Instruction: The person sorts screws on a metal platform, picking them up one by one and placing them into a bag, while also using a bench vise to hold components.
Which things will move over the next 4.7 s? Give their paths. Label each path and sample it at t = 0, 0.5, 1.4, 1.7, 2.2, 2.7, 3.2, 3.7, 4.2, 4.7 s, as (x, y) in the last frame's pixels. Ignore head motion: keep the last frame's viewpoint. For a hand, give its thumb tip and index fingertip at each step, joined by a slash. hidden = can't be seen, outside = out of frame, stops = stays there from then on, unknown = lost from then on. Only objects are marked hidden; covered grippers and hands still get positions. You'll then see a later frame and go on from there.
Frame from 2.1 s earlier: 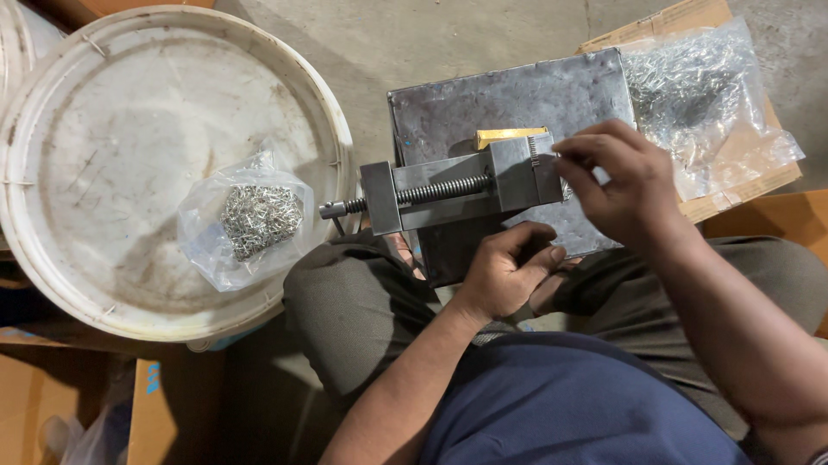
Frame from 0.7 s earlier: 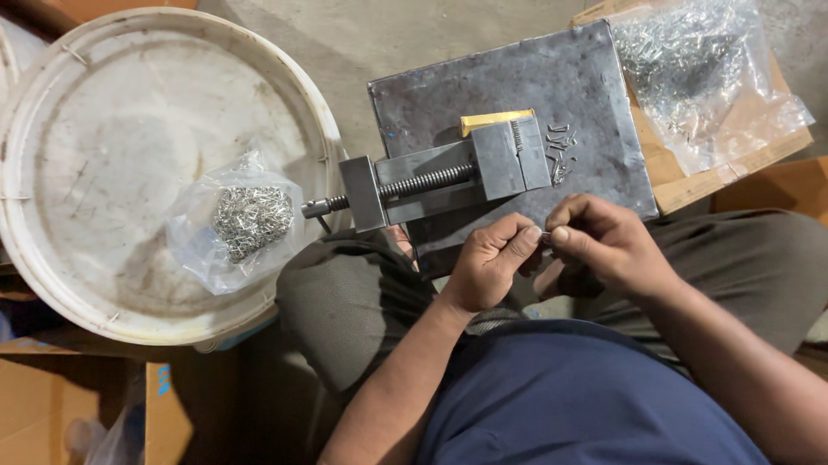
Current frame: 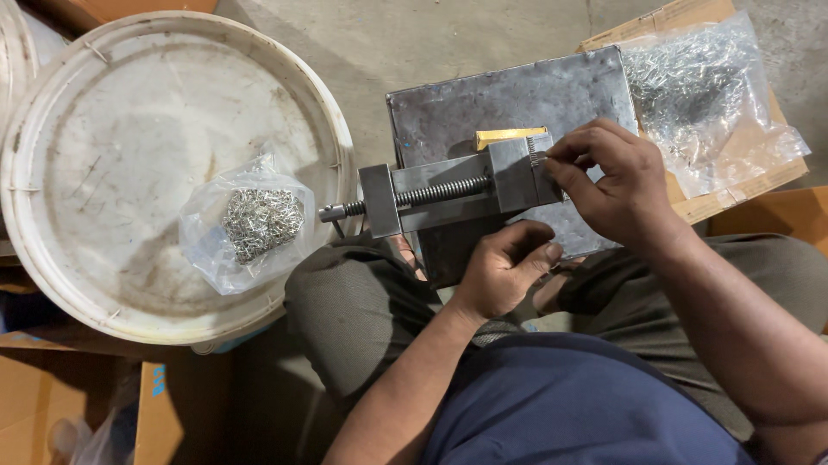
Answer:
small bent metal pin: hidden hidden (577, 190) (566, 191) (587, 209) (549, 241) (543, 178) hidden hidden hidden
left hand: (556, 251)/(557, 244) (557, 250)/(557, 244) (554, 256)/(553, 245) (553, 256)/(553, 247) (557, 252)/(555, 230) (541, 242)/(546, 257) (550, 246)/(554, 241) (551, 248)/(554, 240) (548, 258)/(548, 248) (553, 254)/(549, 246)
right hand: (550, 163)/(556, 155) (545, 162)/(548, 152) (589, 196)/(594, 184) (575, 192)/(578, 187) (598, 208)/(594, 214) (562, 244)/(562, 239) (557, 184)/(561, 175) (573, 175)/(575, 164) (583, 203)/(586, 190) (585, 202)/(591, 194)

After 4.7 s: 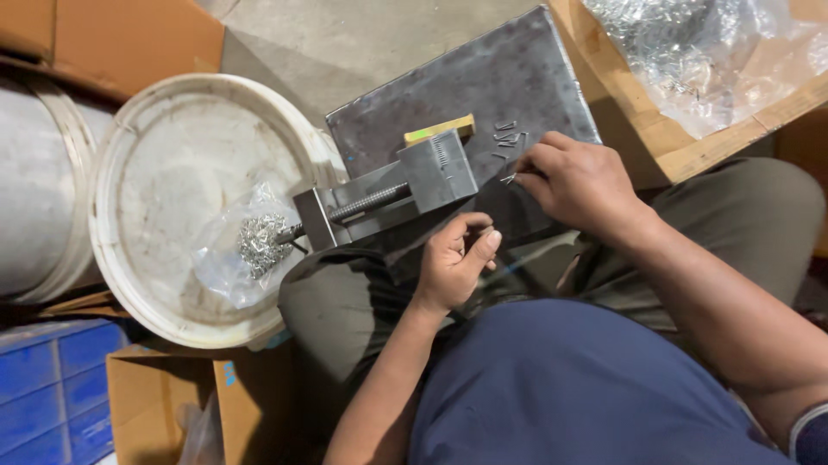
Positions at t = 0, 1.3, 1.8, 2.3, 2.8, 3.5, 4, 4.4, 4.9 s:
small bent metal pin: (510, 178) hidden (489, 195) (515, 183) (522, 179) (422, 159) hidden hidden hidden
left hand: (493, 237)/(493, 229) (467, 190)/(465, 185) (486, 198)/(485, 192) (515, 196)/(518, 190) (512, 193)/(514, 188) (506, 215)/(515, 206) (494, 216)/(494, 224) stops
right hand: (517, 180)/(523, 171) (498, 176)/(488, 154) (495, 211)/(492, 184) (527, 197)/(529, 168) (533, 177)/(534, 169) (434, 169)/(436, 159) (538, 169)/(538, 157) (529, 179)/(532, 164) (518, 177)/(518, 167)

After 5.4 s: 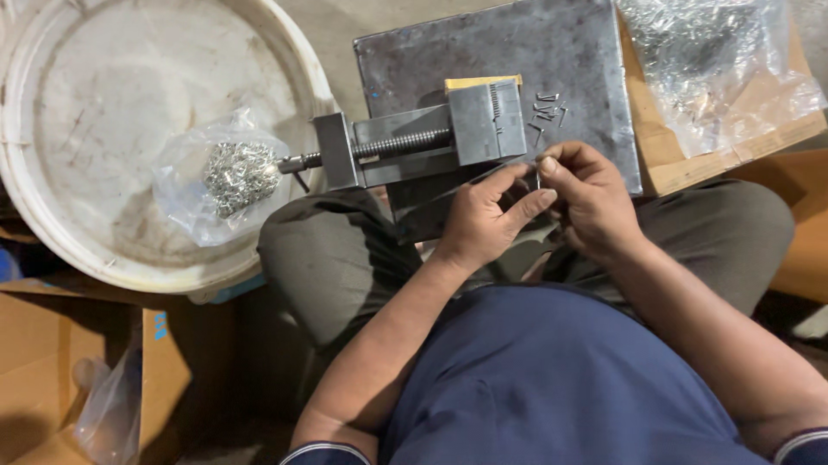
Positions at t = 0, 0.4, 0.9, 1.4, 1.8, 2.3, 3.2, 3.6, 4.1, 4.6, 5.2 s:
small bent metal pin: (538, 178) (534, 177) (527, 126) (501, 126) (500, 127) (496, 131) (503, 153) (555, 168) (524, 188) (540, 175) (506, 129)
left hand: (546, 195)/(537, 175) (527, 188)/(528, 186) (524, 195)/(527, 200) (525, 195)/(526, 204) (524, 194)/(527, 201) (523, 193)/(525, 201) (524, 195)/(527, 202) (518, 190)/(522, 197) (513, 192)/(518, 198) (514, 185)/(518, 195) (521, 190)/(525, 200)
right hand: (552, 164)/(550, 161) (547, 181)/(543, 176) (533, 140)/(540, 134) (506, 128)/(511, 119) (508, 127)/(514, 120) (509, 130)/(512, 117) (511, 159)/(515, 140) (551, 173)/(556, 167) (539, 189)/(534, 194) (542, 175)/(552, 170) (512, 130)/(518, 125)

